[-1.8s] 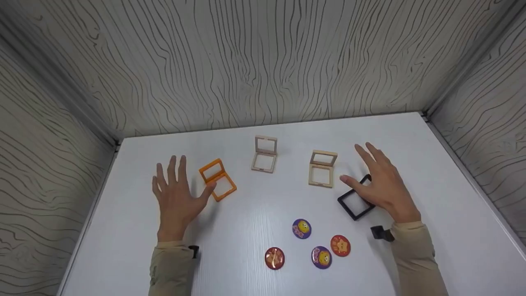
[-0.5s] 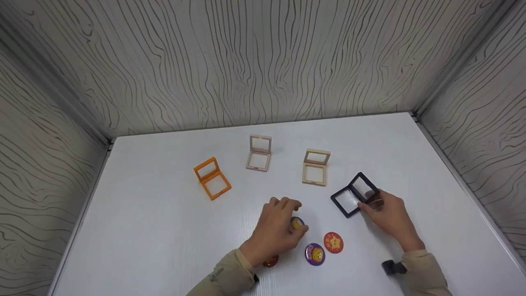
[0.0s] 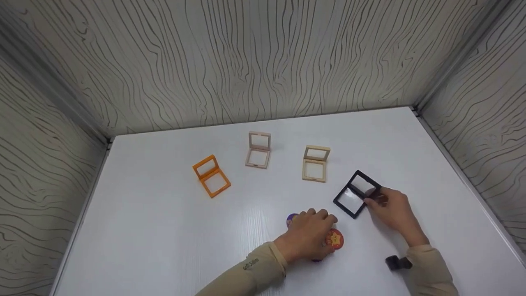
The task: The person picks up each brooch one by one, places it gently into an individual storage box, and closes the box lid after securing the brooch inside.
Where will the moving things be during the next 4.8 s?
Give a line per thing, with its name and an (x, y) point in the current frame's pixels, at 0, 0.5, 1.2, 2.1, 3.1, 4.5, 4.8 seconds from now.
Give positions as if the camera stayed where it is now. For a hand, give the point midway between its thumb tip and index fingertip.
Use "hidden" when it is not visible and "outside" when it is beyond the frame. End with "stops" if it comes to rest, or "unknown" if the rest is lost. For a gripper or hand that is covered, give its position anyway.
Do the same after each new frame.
black display box: (357, 194) (358, 200) (357, 209) (352, 216) stops
red brooch with a yellow star: (334, 239) (336, 238) (330, 229) (338, 219) (348, 223) stops
left hand: (342, 242) (344, 244) (334, 232) (340, 221) (350, 224) (348, 222) (348, 220)
right hand: (373, 206) (373, 208) (371, 215) (365, 222) stops

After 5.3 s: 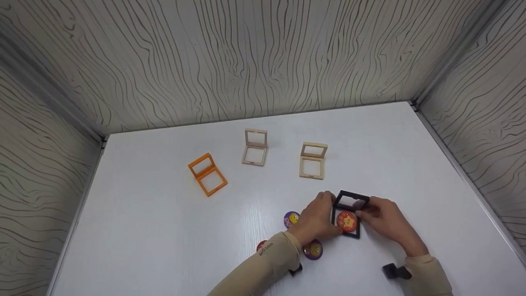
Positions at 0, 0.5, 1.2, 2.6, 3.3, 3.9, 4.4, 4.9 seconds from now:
right hand: (361, 218) (364, 213) (368, 206) (368, 219) (364, 236) (363, 241) stops

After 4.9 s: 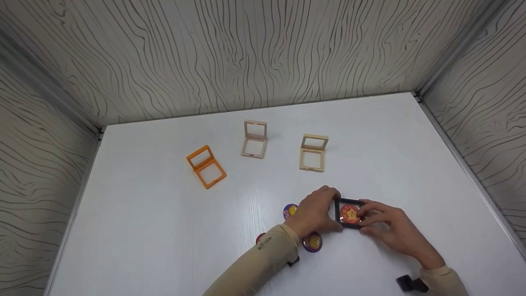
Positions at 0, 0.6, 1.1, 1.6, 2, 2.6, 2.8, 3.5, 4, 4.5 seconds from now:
beige display box: (313, 153) (313, 153) (313, 153) (313, 153) (313, 153) (313, 153) (312, 154) (310, 166) (306, 181) (304, 188)
purple brooch with a yellow smiley: (291, 211) (291, 211) (292, 212) (294, 213) (294, 214) (294, 213) (294, 214) (290, 208) (292, 202) (293, 197)
left hand: (349, 220) (345, 218) (317, 215) (302, 220) (300, 219) (300, 217) (300, 217) (295, 208) (295, 204) (296, 200)
right hand: (365, 236) (367, 231) (358, 206) (344, 177) (333, 160) (329, 159) (328, 159) (326, 169) (322, 184) (320, 190)

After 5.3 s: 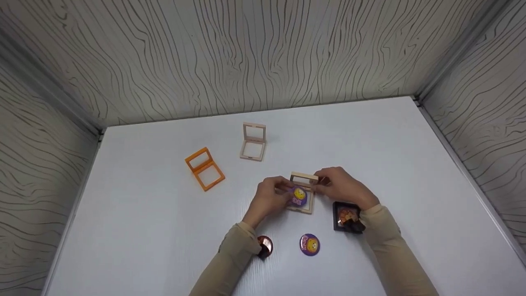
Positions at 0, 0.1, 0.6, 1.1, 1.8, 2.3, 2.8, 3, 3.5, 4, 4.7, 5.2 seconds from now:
right hand: (317, 194) (317, 194) (316, 194) (318, 195) (317, 195) (315, 194) (314, 186) (314, 187) (313, 193) (313, 201) (313, 211) (315, 211)

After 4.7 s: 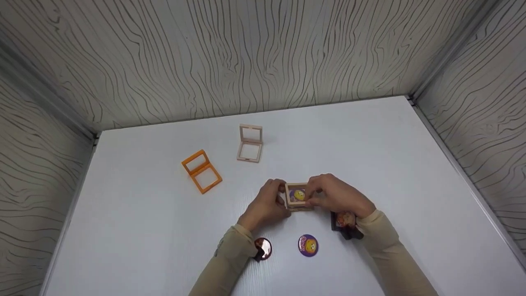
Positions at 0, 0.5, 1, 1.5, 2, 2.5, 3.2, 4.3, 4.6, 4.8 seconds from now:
left hand: (294, 207) (298, 205) (300, 204) (300, 204) (300, 204) (300, 205) (295, 201) (191, 174) (195, 178) (197, 180)
right hand: (310, 211) (313, 212) (315, 212) (315, 212) (314, 212) (314, 213) (314, 213) (316, 239) (310, 250) (310, 252)

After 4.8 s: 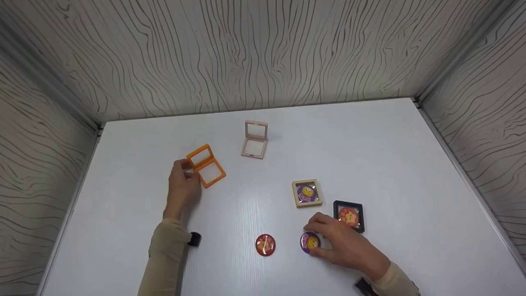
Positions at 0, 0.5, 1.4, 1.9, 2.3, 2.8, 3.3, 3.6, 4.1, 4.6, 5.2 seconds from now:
purple brooch with a yellow cartoon face: (310, 242) (311, 243) (312, 240) (310, 238) (309, 237) (303, 231) (294, 223) (285, 218) (276, 210) stops
orange display box: (206, 166) (208, 166) (234, 178) (255, 190) (268, 198) (271, 202) stops
left hand: (200, 174) (205, 176) (230, 183) (251, 192) (264, 199) stops
right hand: (312, 249) (312, 249) (313, 243) (314, 239) (314, 238) (308, 233) (300, 225) (293, 219) (284, 211) stops

